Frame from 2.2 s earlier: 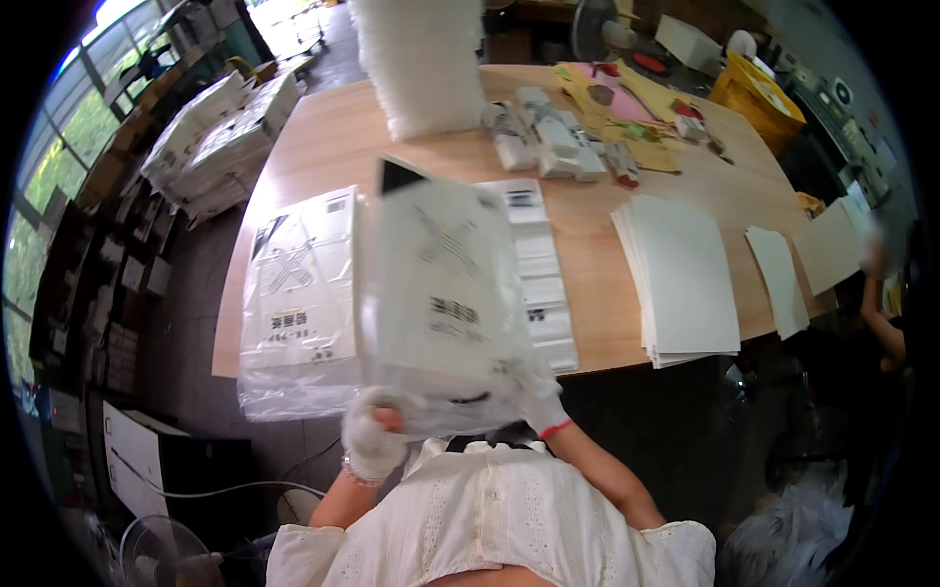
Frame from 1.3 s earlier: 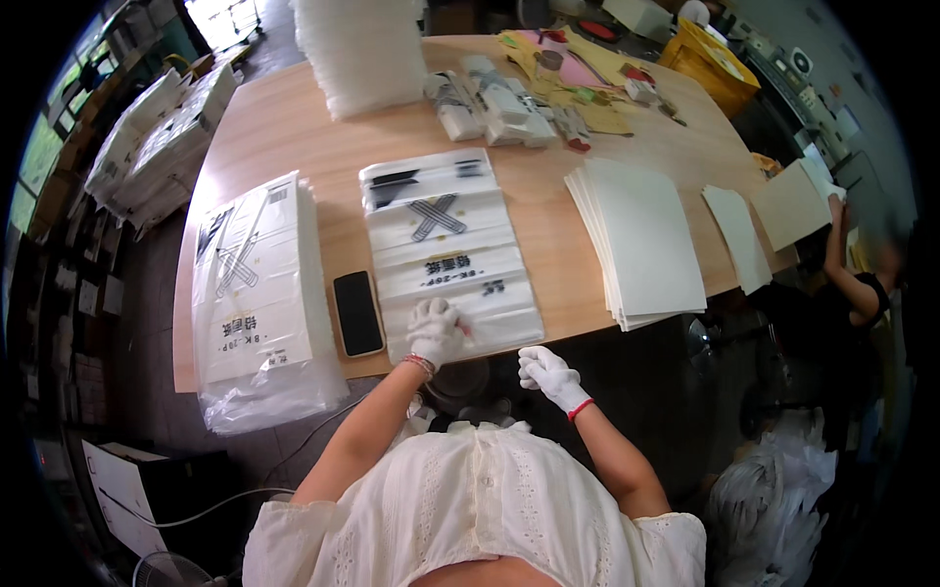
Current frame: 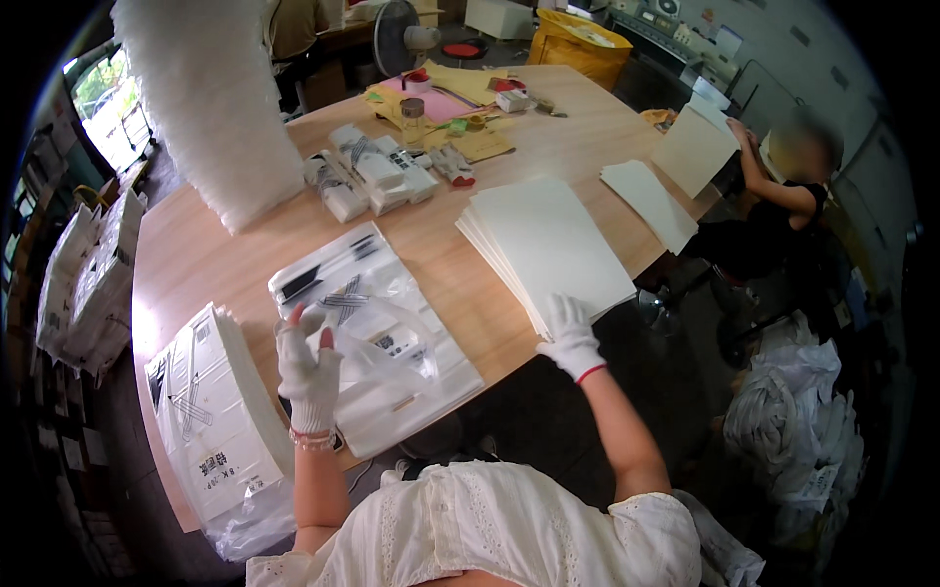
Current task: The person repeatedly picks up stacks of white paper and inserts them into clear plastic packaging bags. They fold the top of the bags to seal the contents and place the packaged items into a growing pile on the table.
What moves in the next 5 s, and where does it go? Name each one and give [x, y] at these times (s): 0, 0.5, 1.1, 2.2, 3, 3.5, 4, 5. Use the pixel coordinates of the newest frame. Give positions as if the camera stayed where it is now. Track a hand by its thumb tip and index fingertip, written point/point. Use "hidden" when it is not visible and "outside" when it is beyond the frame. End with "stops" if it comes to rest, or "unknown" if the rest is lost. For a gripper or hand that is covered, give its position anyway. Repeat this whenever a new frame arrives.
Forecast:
clear printed plastic bag: [374, 332] [369, 335] [369, 335] [417, 380] [229, 408] [212, 432] stops
stack of white paper: [555, 249] [539, 302] [499, 346] [422, 389] [225, 402] [209, 425] stops
left hand: [328, 340]/[310, 312] [502, 366]/[511, 360] [381, 329]/[359, 291] [399, 472]/[397, 468] [228, 546]/[232, 533] [360, 503]/[357, 498] [405, 422]/[396, 406] [352, 325]/[352, 314]
right hand: [545, 335]/[555, 293] [522, 387]/[521, 383] [505, 402]/[513, 385] [502, 410]/[496, 373] [333, 437]/[322, 438] [408, 441]/[403, 436] [496, 421]/[489, 414] [395, 367]/[401, 346]

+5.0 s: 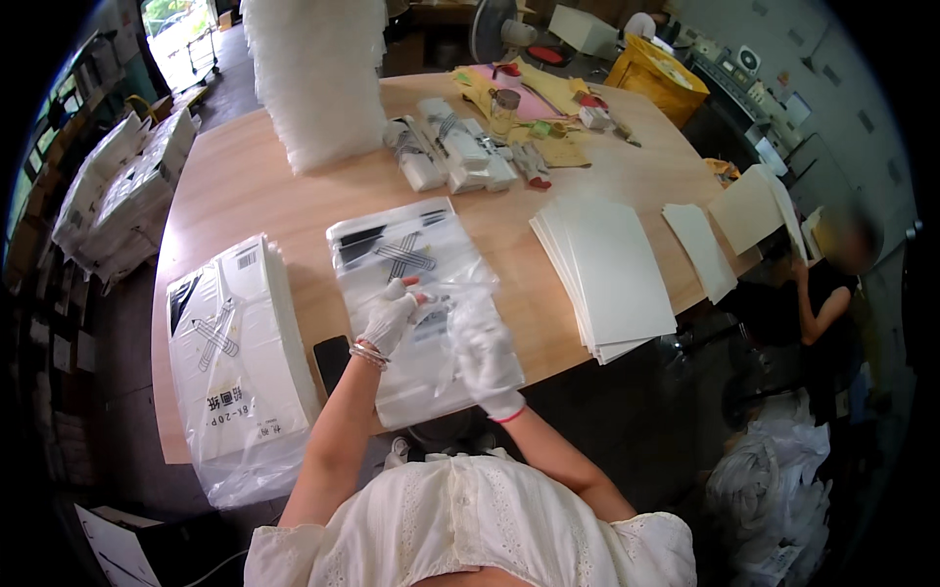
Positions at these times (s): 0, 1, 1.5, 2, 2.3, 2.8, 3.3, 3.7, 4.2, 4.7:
clear printed plastic bag: [421, 301] [424, 306] [424, 306] [450, 283] [426, 300] [457, 278] [489, 381] [474, 359] [229, 366] [235, 364]
stack of white paper: [613, 271] [596, 307] [591, 327] [494, 347] [462, 355] [493, 356] [493, 379] [475, 354] [226, 361] [234, 356]
left hand: [417, 293]/[419, 282] [551, 369]/[557, 370] [527, 419]/[531, 380] [528, 389]/[537, 359] [474, 377]/[486, 362] [426, 345]/[417, 332] [454, 479]/[454, 464] [439, 458]/[441, 452] [196, 474]/[195, 470] [444, 406]/[440, 394]
right hand: [453, 345]/[467, 325] [580, 379]/[582, 371] [558, 390]/[562, 374] [520, 378]/[534, 363] [513, 316]/[521, 297] [542, 322]/[547, 292] [557, 448]/[556, 417] [548, 406]/[540, 399] [314, 445]/[307, 444] [518, 416]/[512, 409]

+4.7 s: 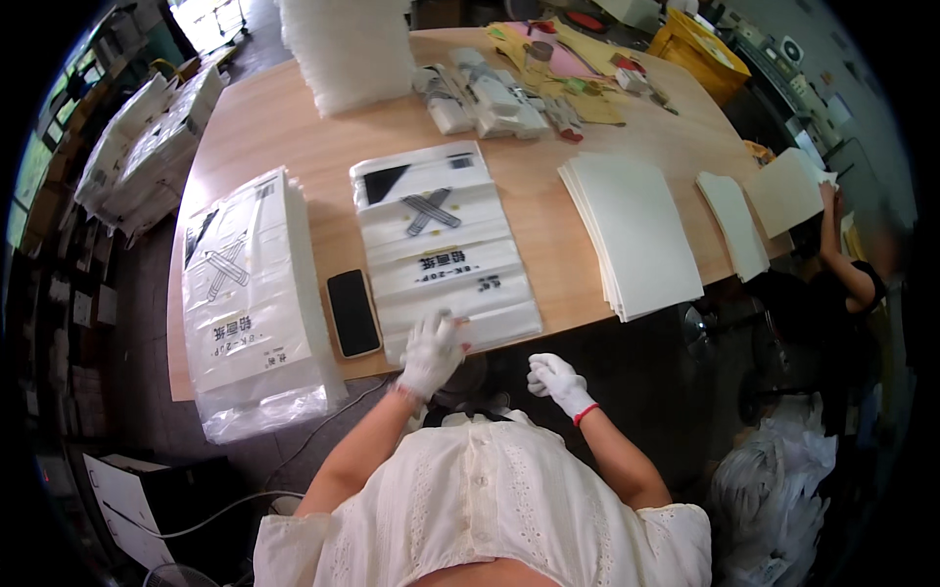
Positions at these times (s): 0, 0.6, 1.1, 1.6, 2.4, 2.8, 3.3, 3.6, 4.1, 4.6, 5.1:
clear printed plastic bag: [441, 247] [444, 246] [446, 240] [445, 242] [445, 242] [483, 224] [477, 224] [470, 296] [477, 298] [232, 278] [243, 297]
stack of white paper: [637, 232] [637, 232] [637, 232] [649, 231] [576, 294] [499, 311] [478, 318] [477, 315] [478, 290] [230, 270] [243, 290]
left hand: [455, 348]/[452, 336] [413, 246]/[417, 253] [464, 229]/[467, 197] [562, 344]/[571, 336] [485, 293]/[479, 243] [525, 322]/[530, 288] [413, 279]/[412, 275] [426, 375]/[420, 374] [418, 405]/[431, 392] [202, 402]/[204, 400] [424, 382]/[420, 372]
right hand: [533, 369]/[527, 361] [470, 292]/[473, 287] [458, 286]/[456, 277] [637, 297]/[642, 283] [567, 360]/[575, 341] [528, 313]/[539, 296] [532, 285]/[547, 255] [548, 347]/[561, 309] [569, 373]/[561, 359] [330, 355]/[327, 357] [485, 369]/[480, 364]

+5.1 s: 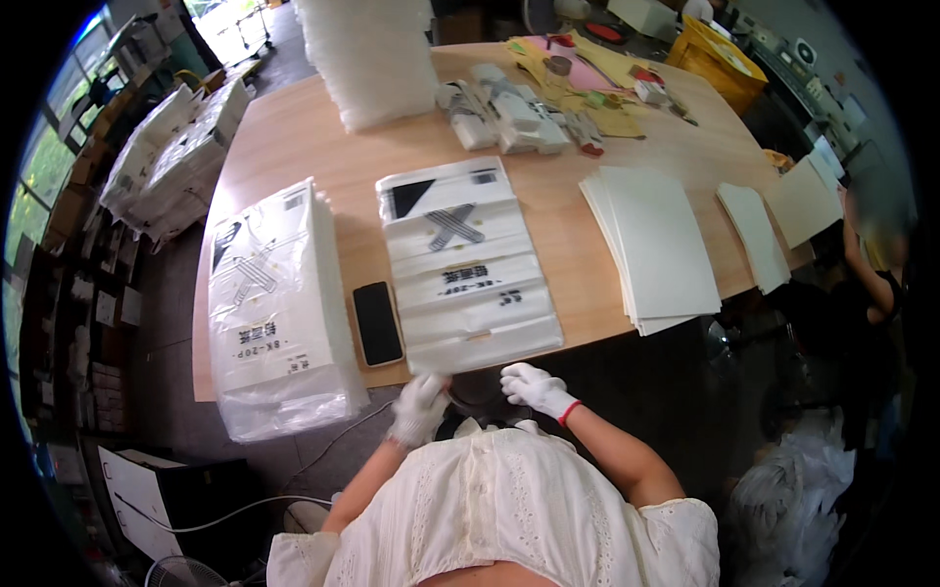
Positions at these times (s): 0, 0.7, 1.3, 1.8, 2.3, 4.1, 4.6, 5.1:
clear printed plastic bag: [464, 261] [460, 260] [468, 254] [477, 259] [477, 259] [510, 304] [369, 285] [274, 300]
stack of white paper: [656, 242] [656, 242] [656, 242] [665, 241] [612, 331] [509, 297] [368, 276] [273, 293]
left hand: [445, 392]/[442, 382] [436, 254]/[440, 265] [481, 257]/[470, 226] [597, 350]/[602, 342] [570, 378]/[567, 346] [443, 410]/[451, 398] [297, 415]/[317, 410] [329, 425]/[326, 420]
right hand: [505, 381]/[501, 376] [500, 309]/[504, 298] [532, 314]/[531, 297] [664, 291]/[663, 285] [643, 355]/[624, 351] [580, 398]/[592, 368] [461, 340]/[452, 326] [423, 391]/[419, 393]

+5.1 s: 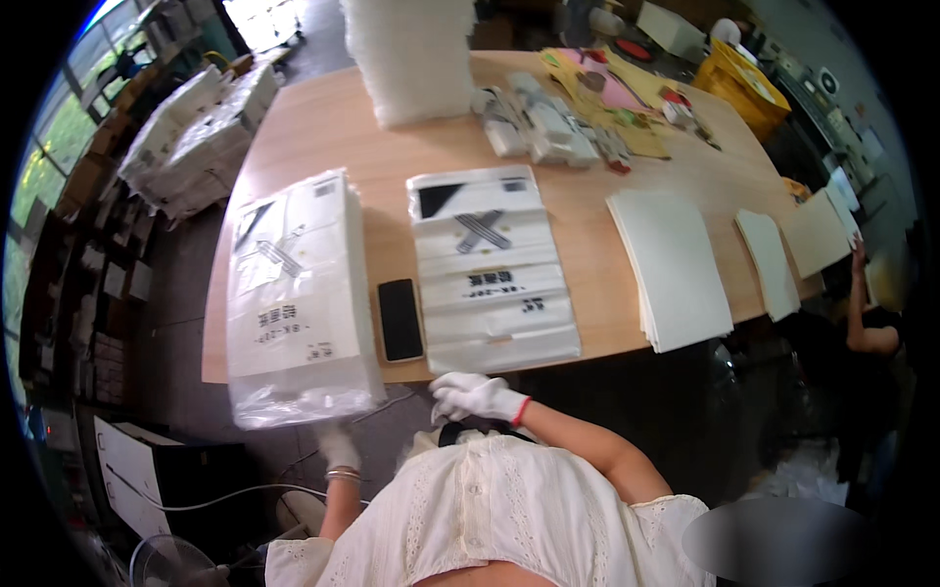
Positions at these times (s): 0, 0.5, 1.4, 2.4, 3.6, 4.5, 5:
clear printed plastic bag: [489, 267] [508, 263] [526, 260] [501, 265] [519, 257] [466, 306] [292, 291]
stack of white paper: [676, 267] [676, 267] [676, 267] [630, 328] [519, 347] [464, 298] [292, 285]
left hand: [338, 420]/[336, 415] [495, 331]/[488, 332] [494, 275]/[499, 242] [591, 404]/[603, 365] [455, 321]/[454, 304] [421, 414]/[419, 414] [268, 425]/[263, 417]
right hand: [440, 393]/[434, 394] [553, 387]/[546, 379] [547, 335]/[543, 333] [631, 373]/[617, 356] [573, 322]/[586, 292] [531, 358]/[525, 344] [394, 380]/[389, 378]

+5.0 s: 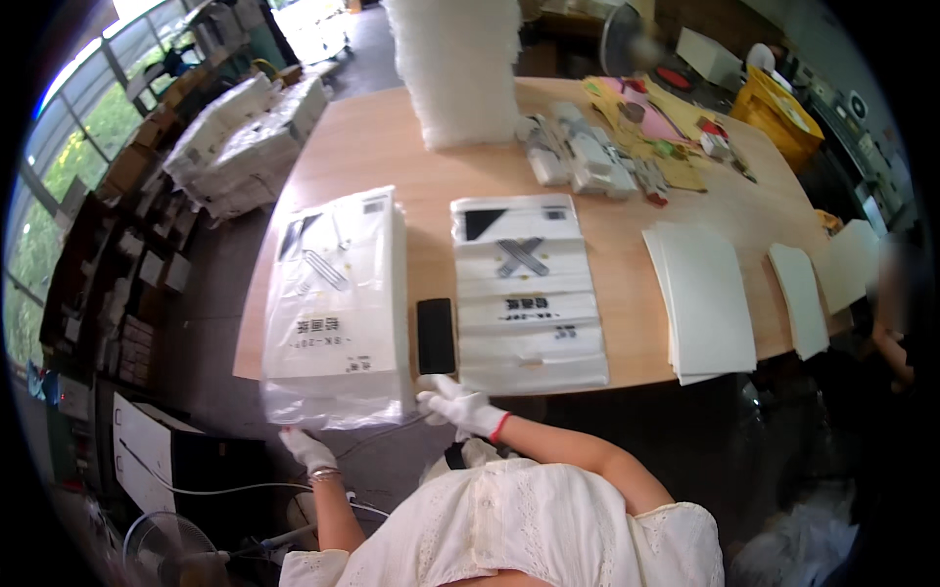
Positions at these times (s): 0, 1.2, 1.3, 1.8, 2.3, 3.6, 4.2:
clear printed plastic bag: [526, 291] [530, 290] [529, 287] [539, 275] [551, 287] [543, 276] [555, 356]
stack of white paper: [707, 296] [707, 296] [707, 296] [707, 296] [713, 293] [559, 342] [560, 368]
left hand: [296, 424]/[291, 416] [518, 351]/[520, 353] [509, 319]/[512, 320] [555, 279]/[552, 264] [595, 377]/[607, 368] [569, 360]/[580, 333] [480, 432]/[481, 424]
right hand: [426, 393]/[420, 391] [529, 358]/[534, 354] [548, 347]/[557, 342] [529, 343]/[528, 328] [701, 339]/[705, 335] [612, 340]/[636, 324] [599, 433]/[613, 393]

